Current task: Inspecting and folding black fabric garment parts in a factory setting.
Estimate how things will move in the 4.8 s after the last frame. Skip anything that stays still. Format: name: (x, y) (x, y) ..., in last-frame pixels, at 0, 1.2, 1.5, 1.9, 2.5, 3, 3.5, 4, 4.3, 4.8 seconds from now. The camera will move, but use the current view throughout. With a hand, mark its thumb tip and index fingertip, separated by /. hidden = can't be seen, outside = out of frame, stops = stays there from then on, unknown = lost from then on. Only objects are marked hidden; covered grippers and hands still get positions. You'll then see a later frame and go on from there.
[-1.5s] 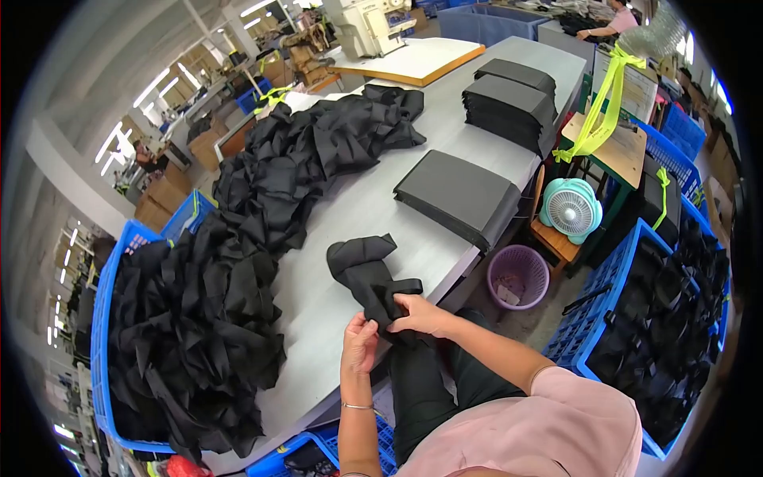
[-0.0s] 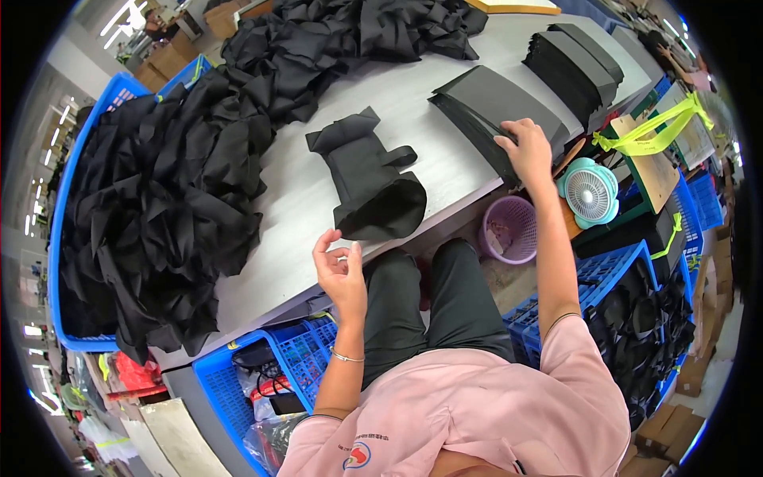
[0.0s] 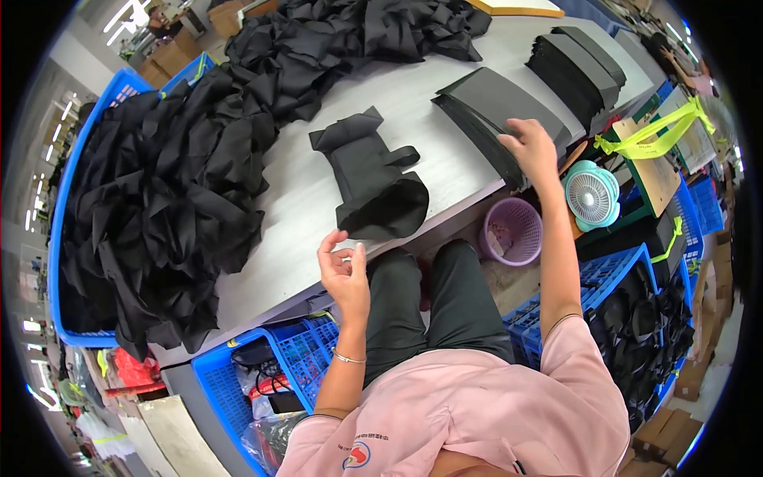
black fabric pouch with loop: (368, 176) (368, 176) (368, 176) (368, 176) (368, 176) (368, 176) (392, 182) (410, 192) (406, 198) (399, 204)
dark gray stiffener sheet: (503, 109) (500, 114) (506, 113) (481, 169) (426, 266) (422, 258) hidden hidden hidden hidden
left hand: (360, 247)/(336, 232) (422, 280)/(417, 267) (418, 283)/(414, 270) (431, 269)/(443, 250) (435, 265)/(449, 252) (378, 248)/(367, 233) (410, 255)/(426, 241) (410, 285)/(374, 242) (397, 274)/(389, 238) (399, 284)/(395, 247)
right hand: (507, 138)/(514, 123) (509, 148)/(513, 132) (516, 144)/(508, 127) (492, 232)/(486, 201) (466, 313)/(472, 293) (453, 296)/(456, 268) (418, 250)/(416, 228) (434, 205)/(419, 200) (434, 216)/(418, 211) (431, 218)/(415, 216)

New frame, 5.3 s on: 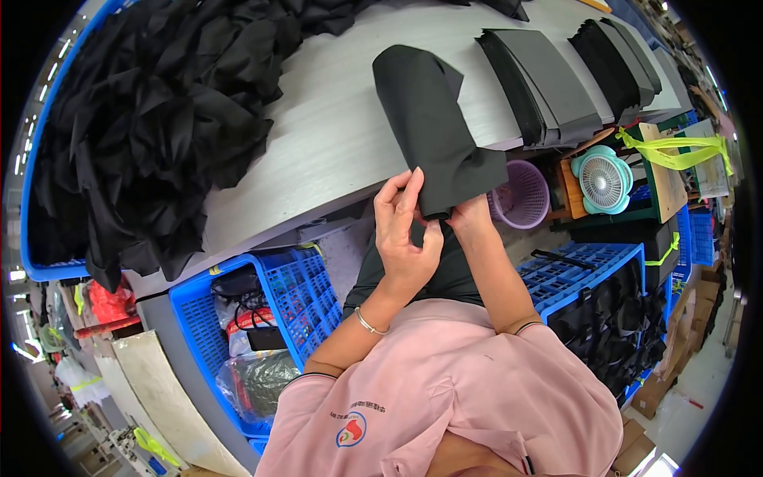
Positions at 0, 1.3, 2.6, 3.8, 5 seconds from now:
black fabric pouch with loop: (434, 131) (416, 111) (390, 155) (490, 257) hidden
left hand: (421, 220)/(419, 173) (382, 179)/(365, 168) (367, 161)/(362, 151) (465, 241)/(463, 206) (258, 81)/(245, 70)
right hand: (454, 153)/(437, 146) (391, 165)/(394, 151) (395, 224)/(395, 218) (527, 247)/(536, 235) (444, 229)/(437, 210)

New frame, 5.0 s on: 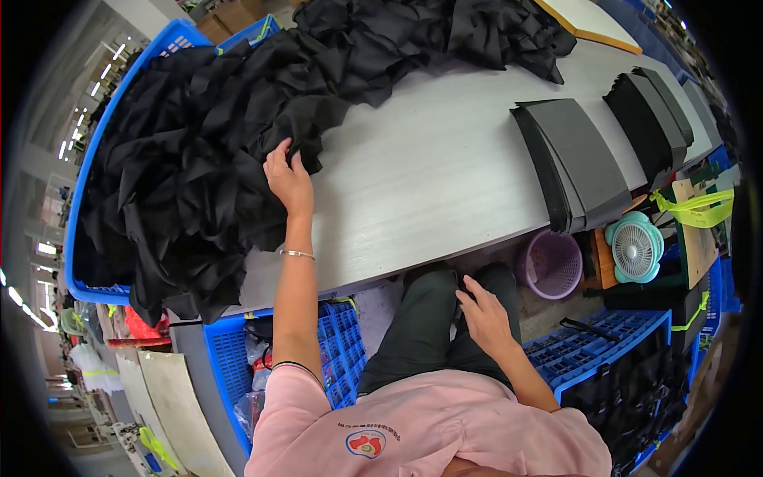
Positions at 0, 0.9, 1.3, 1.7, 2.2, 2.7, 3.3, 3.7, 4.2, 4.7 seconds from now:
black fabric pouch with loop: (303, 131) (414, 221) (418, 202) (411, 205) (437, 272) (486, 277) (396, 275) (450, 343) (461, 362) (390, 323)
left hand: (299, 152)/(286, 141) (422, 256)/(414, 228) (456, 246)/(434, 210) (463, 257)/(460, 248) (492, 339)/(468, 340) (495, 352)/(492, 347) (351, 192)/(358, 210) (459, 289)/(461, 289) (458, 356)/(472, 353) (403, 258)/(392, 226)
right hand: (467, 308)/(462, 291) (435, 277)/(427, 257) (469, 259)/(468, 248) (449, 265)/(446, 252) (450, 275)/(448, 264) (456, 236)/(456, 225) (434, 342)/(430, 331) (467, 305)/(480, 279) (406, 307)/(405, 312) (448, 303)/(445, 294)

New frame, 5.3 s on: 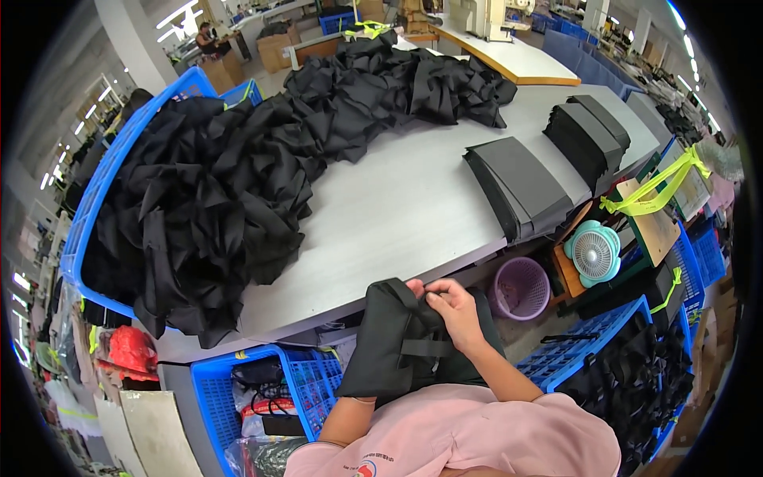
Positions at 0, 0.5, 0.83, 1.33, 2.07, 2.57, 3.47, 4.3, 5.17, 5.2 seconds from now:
black fabric pouch with loop: (396, 340) (374, 350) (373, 353) (385, 350) (400, 309) (402, 323) (397, 223) (401, 222) (392, 214) (393, 214)
left hand: (403, 300)/(413, 283) (385, 293)/(394, 282) (370, 296)/(381, 282) (370, 315)/(384, 303) (411, 311)/(416, 278) (442, 325)/(435, 311) (370, 300)/(374, 288) (384, 247)/(397, 236) (373, 245)/(350, 228) (375, 247)/(350, 230)
right hand: (429, 298)/(427, 293) (444, 298)/(436, 300) (412, 330)/(416, 314) (436, 320)/(432, 326) (455, 297)/(471, 272) (448, 291)/(448, 272) (452, 211)/(457, 193) (420, 260)/(417, 241) (432, 233)/(439, 229) (431, 236)/(438, 232)

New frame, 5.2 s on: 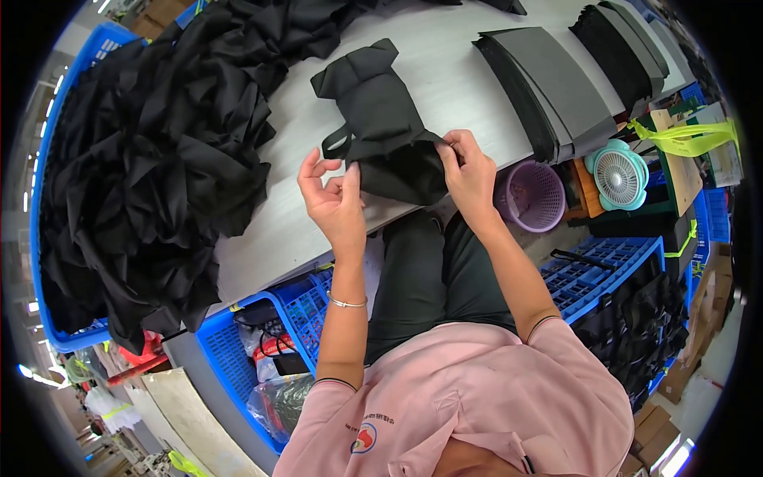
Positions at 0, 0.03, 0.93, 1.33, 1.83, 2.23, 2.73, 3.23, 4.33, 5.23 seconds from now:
black fabric pouch with loop: (381, 125) (382, 125) (384, 125) (384, 125) (384, 125) (384, 125) (384, 125) (414, 131) (463, 188) (449, 188)
dark gray stiffener sheet: (553, 83) (553, 83) (553, 83) (560, 87) (480, 216) (480, 260) (475, 234) (443, 213) hidden hidden
left hand: (359, 169)/(324, 150) (362, 171)/(325, 152) (374, 203)/(347, 174) (396, 237)/(384, 214) (465, 241)/(488, 242) (481, 258)/(502, 227) (432, 219)/(411, 189) (402, 204)/(419, 156) (447, 256)/(444, 228) (440, 271)/(423, 233)
right hand: (439, 145)/(448, 139) (438, 149)/(446, 143) (554, 105)/(565, 95) (561, 112)/(563, 100) (483, 279)/(483, 261) (501, 302)/(500, 287) (496, 279)/(490, 259) (460, 246)/(459, 208) (480, 205)/(463, 191) (462, 202)/(437, 192)

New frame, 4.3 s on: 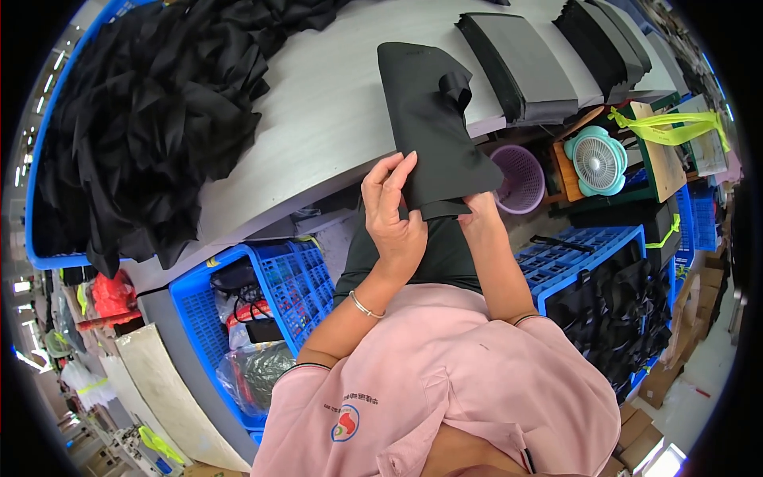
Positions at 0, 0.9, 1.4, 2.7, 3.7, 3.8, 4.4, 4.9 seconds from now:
black fabric pouch with loop: (433, 129) (420, 128) (398, 115) (379, 134) (396, 224) (398, 220) (406, 242) (472, 239)
left hand: (416, 193)/(412, 156) (410, 206)/(392, 160) (375, 196)/(380, 181) (368, 219)/(369, 209) (368, 208)/(384, 199) (371, 211)/(377, 197) (376, 212)/(401, 208) (433, 211)/(456, 212)
right hand: (450, 149)/(435, 141) (433, 149)/(411, 141) (396, 177)/(395, 168) (383, 202)/(379, 183) (414, 219)/(399, 204) (418, 205)/(421, 203) (419, 220)/(423, 208) (489, 230)/(498, 219)

